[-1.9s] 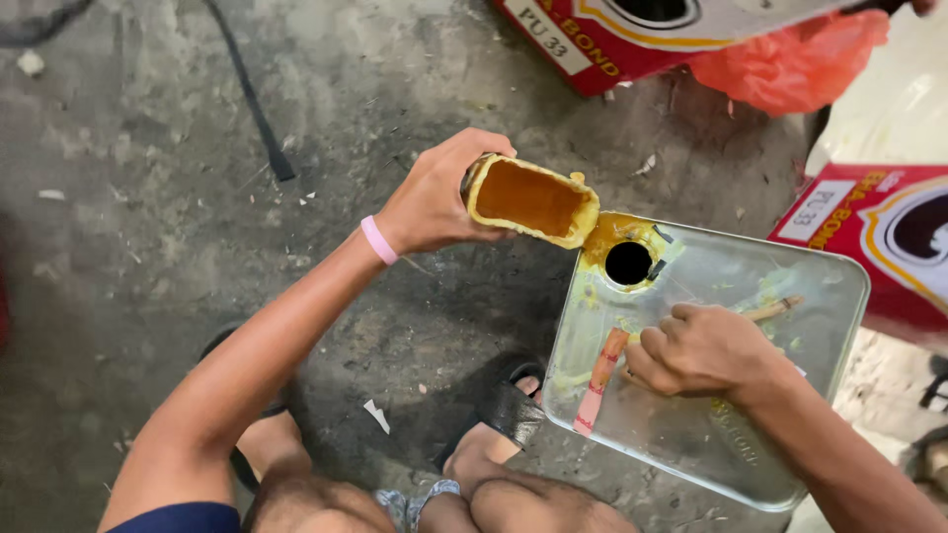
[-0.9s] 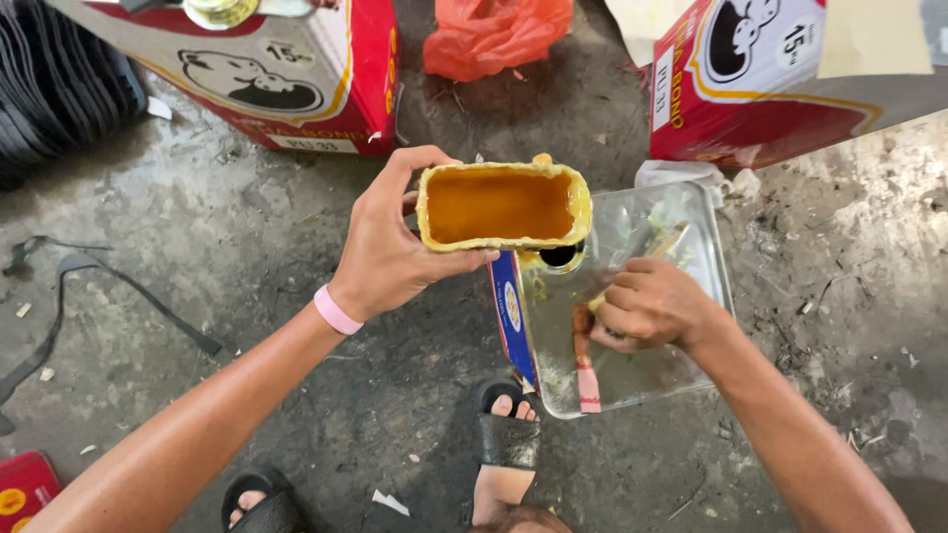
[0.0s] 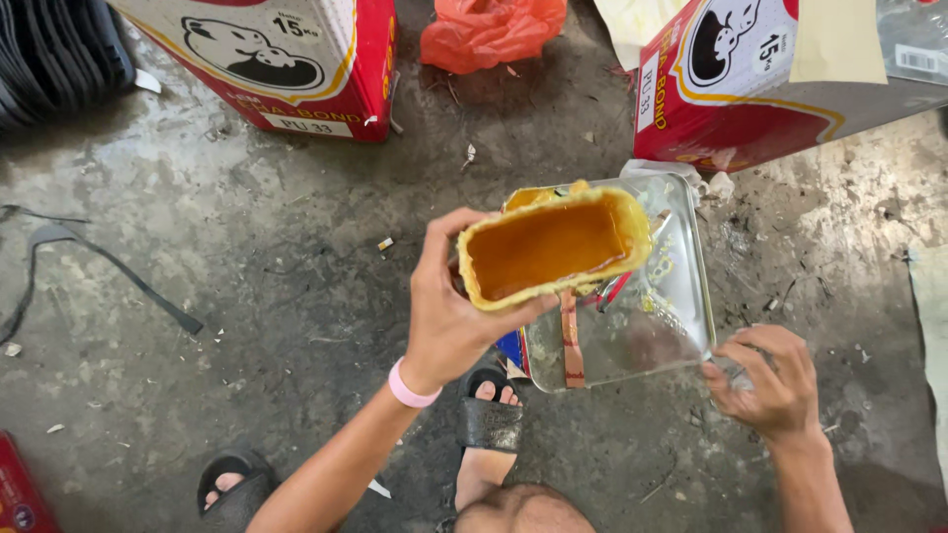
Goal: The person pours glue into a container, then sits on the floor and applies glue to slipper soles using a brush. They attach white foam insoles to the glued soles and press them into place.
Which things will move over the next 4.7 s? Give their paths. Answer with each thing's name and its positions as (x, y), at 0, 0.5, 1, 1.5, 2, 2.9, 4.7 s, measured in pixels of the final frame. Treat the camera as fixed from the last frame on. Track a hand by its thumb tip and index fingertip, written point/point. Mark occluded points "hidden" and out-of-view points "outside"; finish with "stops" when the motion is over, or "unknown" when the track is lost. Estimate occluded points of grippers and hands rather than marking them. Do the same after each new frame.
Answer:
small rectangular glue container: (552, 247) (549, 278) (422, 262) (398, 298) (403, 297) (397, 277) (436, 301)
glue-stained stirring stick: outside outside outside outside (307, 64) (481, 234) hidden
left hand: (551, 302)/(492, 222) (546, 327)/(490, 265) (438, 310)/(363, 247) (438, 336)/(364, 284) (435, 340)/(363, 290) (433, 310)/(363, 273) (455, 322)/(405, 302)
right hand: (704, 356)/(723, 353) (713, 336)/(726, 336) (718, 290)/(734, 286) (417, 7)/outside outside (642, 226)/(598, 207) unknown

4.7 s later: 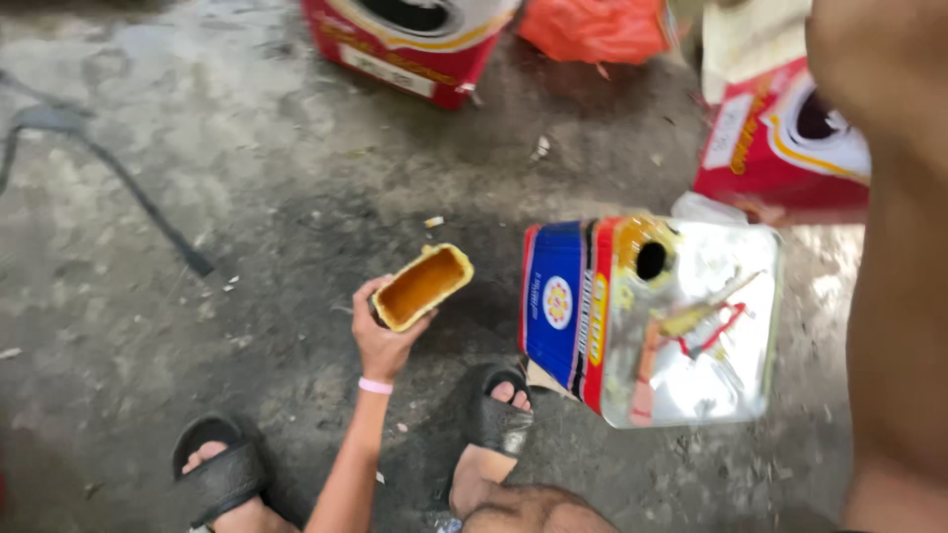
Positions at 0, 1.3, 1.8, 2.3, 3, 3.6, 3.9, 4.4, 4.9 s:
small rectangular glue container: (422, 287) (465, 268) (456, 267) stops
flat black and tan scraper piece: hidden (620, 224) (620, 241) (631, 252) (643, 261) (719, 248) (692, 244) (658, 278) (687, 239)
left hand: (433, 309)/(384, 277) (448, 297)/(357, 238) (449, 295)/(361, 238) (447, 297)/(359, 241) (437, 290)/(355, 240) (510, 320)/(449, 262) (584, 396)/(537, 311) (591, 418)/(550, 325) (602, 428)/(566, 331)

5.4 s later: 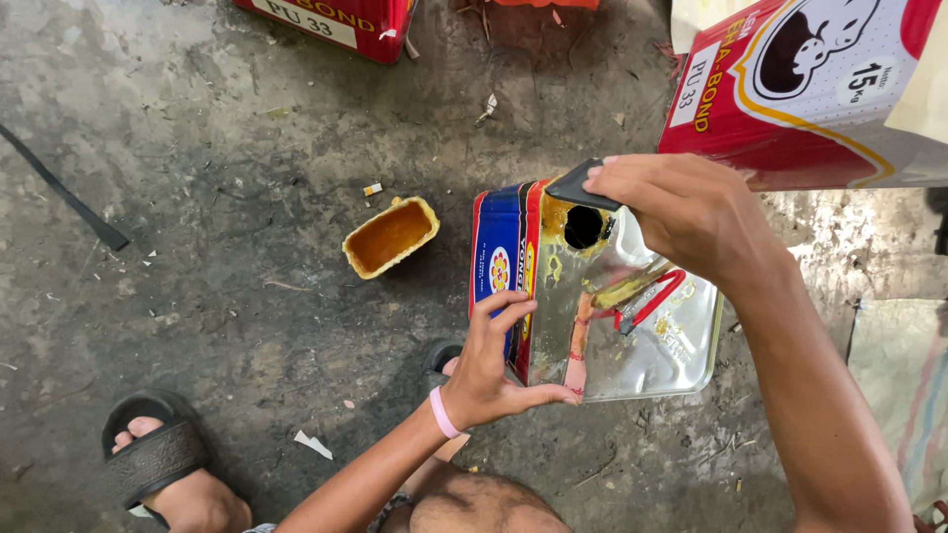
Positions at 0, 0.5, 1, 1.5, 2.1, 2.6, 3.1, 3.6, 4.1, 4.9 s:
flat black and tan scraper piece: (582, 185) (571, 199) (583, 214) (605, 228) (612, 227) (639, 222) (636, 229) (566, 217) (589, 225) (601, 257)
right hand: (632, 189)/(601, 183) (615, 215)/(578, 206) (628, 245)/(591, 232) (659, 264)/(615, 244) (659, 254)/(616, 234) (680, 250)/(651, 238) (685, 242)/(646, 237) (612, 249)/(569, 235) (645, 256)/(602, 242) (629, 291)/(597, 257)

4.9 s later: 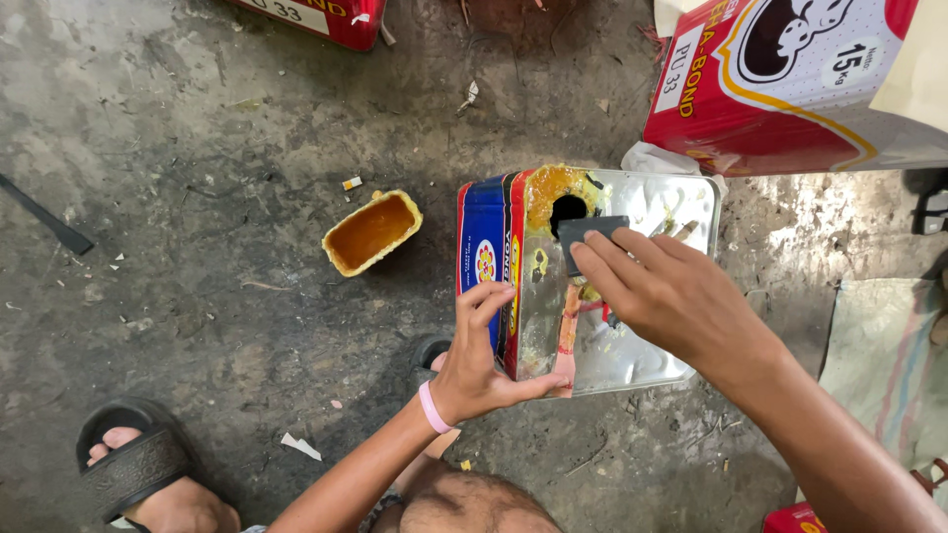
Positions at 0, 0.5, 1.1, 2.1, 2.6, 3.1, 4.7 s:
flat black and tan scraper piece: (592, 244) (624, 224) (657, 218) (643, 218) (590, 206) (621, 228) (655, 223)
left hand: (561, 389)/(509, 292) (565, 387)/(514, 293) (568, 389)/(517, 295) (568, 380)/(518, 291) (564, 378)/(510, 283) (564, 375)/(511, 280) outside
right hand: (620, 277)/(588, 243) (656, 227)/(637, 202) (677, 219)/(672, 182) (654, 225)/(652, 194) (640, 237)/(606, 211) (684, 239)/(637, 226) (681, 210)/(682, 187)

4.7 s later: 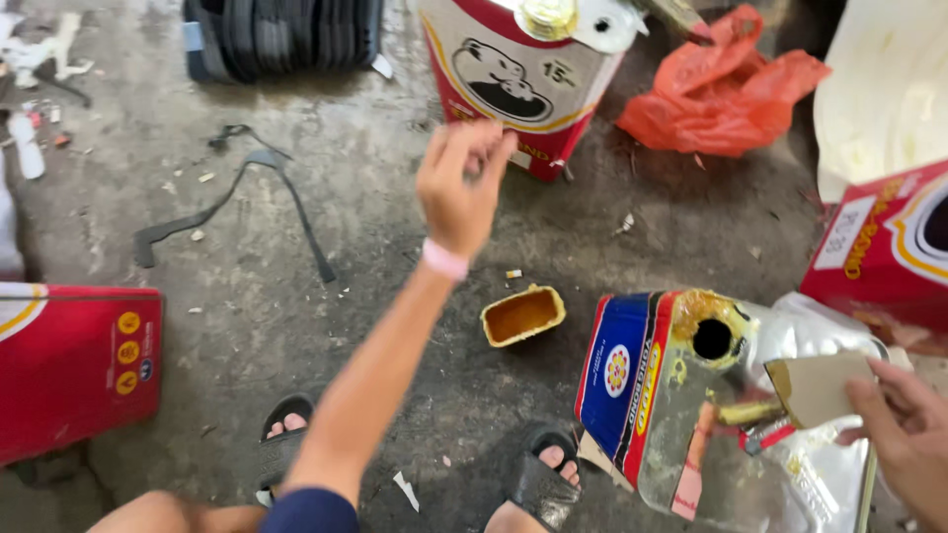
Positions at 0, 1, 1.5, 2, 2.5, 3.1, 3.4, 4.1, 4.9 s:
flat black and tan scraper piece: (819, 389) (839, 430) (883, 470) (863, 481) (818, 482) (836, 481) (839, 472) (844, 487) (861, 353)
round metal cap: (601, 25) (680, 251) (714, 349) (703, 343) (710, 349) (718, 358) (722, 358) (724, 350) (716, 345)
left hand: (514, 146)/(500, 135) (527, 68)/(540, 73) (702, 325)/(695, 329) (687, 308)/(689, 298) (694, 337)/(686, 339) (683, 365)/(688, 358) (689, 377)/(706, 359) (654, 350)/(674, 330) (700, 446)/(703, 358)
right hand: (855, 384)/(858, 359) (880, 434)/(876, 407) (926, 477)/(927, 447) (904, 487)/(900, 459) (857, 487)/(858, 462) (866, 482)/(882, 463) (907, 462)/(923, 439) (841, 510)/(884, 467) (886, 365)/(906, 340)

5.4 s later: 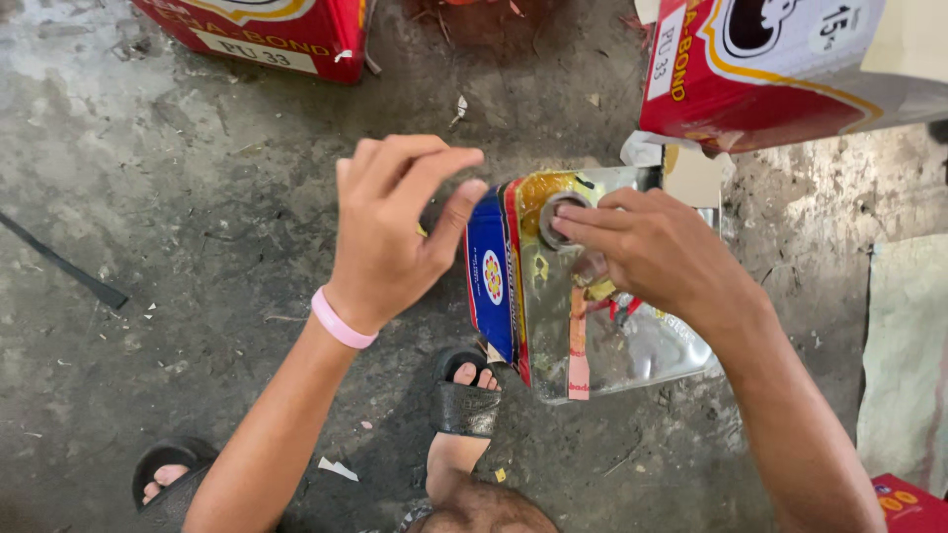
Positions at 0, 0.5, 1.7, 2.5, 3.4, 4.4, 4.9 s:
small rectangular glue container: (381, 249) (381, 249) (381, 249) (381, 249) (334, 267) hidden hidden
round metal cap: (564, 221) (576, 228) (576, 233) (524, 251) (524, 251) (524, 251) hidden
left hand: (478, 191)/(473, 162) (564, 307)/(561, 249) (468, 230)/(466, 225) (307, 216)/(264, 188) (396, 255)/(339, 208) unknown
right hand: (587, 268)/(563, 224) (616, 282)/(588, 249) (617, 289)/(572, 254) (595, 329)/(572, 309) outside outside outside

